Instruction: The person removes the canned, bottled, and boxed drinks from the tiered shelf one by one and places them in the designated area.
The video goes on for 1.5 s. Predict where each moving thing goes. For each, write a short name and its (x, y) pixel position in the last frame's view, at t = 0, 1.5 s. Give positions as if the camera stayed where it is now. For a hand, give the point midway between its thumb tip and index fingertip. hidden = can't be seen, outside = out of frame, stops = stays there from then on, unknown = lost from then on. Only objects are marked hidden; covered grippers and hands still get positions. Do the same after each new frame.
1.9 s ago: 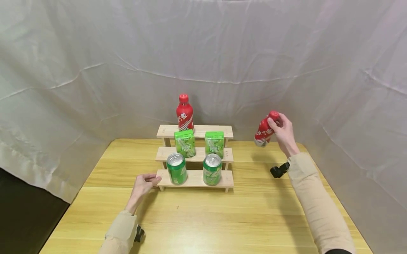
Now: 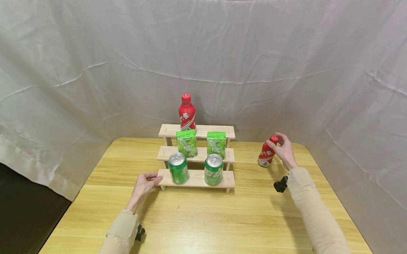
right hand: (273, 137) (222, 104)

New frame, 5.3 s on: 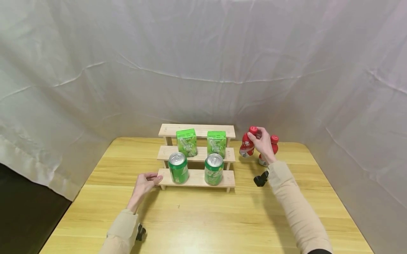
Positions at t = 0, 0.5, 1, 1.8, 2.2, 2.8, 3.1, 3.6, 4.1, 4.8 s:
green drink carton: (216, 144) (216, 144) (216, 144) (216, 144) (216, 144) (216, 143) (216, 143) (220, 144) (233, 144) (265, 152)
right hand: (253, 131) (253, 137) (252, 138) (250, 130) (240, 128) (221, 134) (221, 135) (225, 135) (240, 135) (274, 144)

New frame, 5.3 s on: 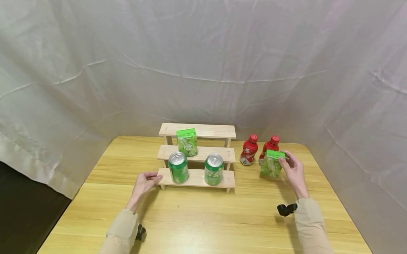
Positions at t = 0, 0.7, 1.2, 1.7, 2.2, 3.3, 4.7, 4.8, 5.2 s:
green drink carton: (188, 142) (188, 142) (188, 142) (188, 142) (188, 142) (188, 142) (187, 144) (188, 144) (197, 140)
right hand: (280, 154) (280, 157) (283, 159) (285, 159) (281, 154) (217, 131) (192, 134) (193, 133) (204, 131)

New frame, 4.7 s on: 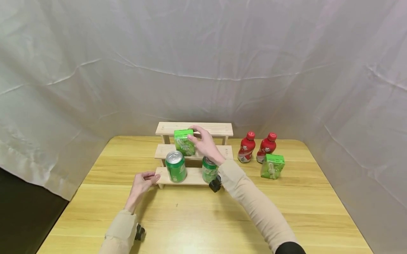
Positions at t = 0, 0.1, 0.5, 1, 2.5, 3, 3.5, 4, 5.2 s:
green drink carton: (184, 143) (185, 143) (194, 138) (221, 138) (246, 163) stops
right hand: (189, 133) (190, 132) (201, 129) (231, 131) (255, 154) (255, 154) (255, 154) (251, 153) (215, 162)

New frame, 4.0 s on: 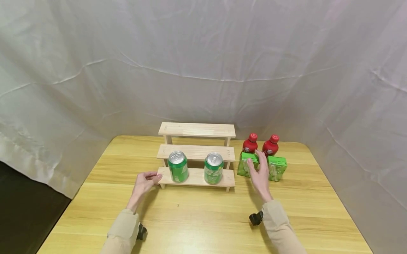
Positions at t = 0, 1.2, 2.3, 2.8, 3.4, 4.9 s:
green soda can: (214, 169) (214, 169) (216, 169) (232, 171) (264, 174) (276, 182)
right hand: (253, 154) (217, 162) (215, 163) (233, 164) (266, 168) (279, 175)

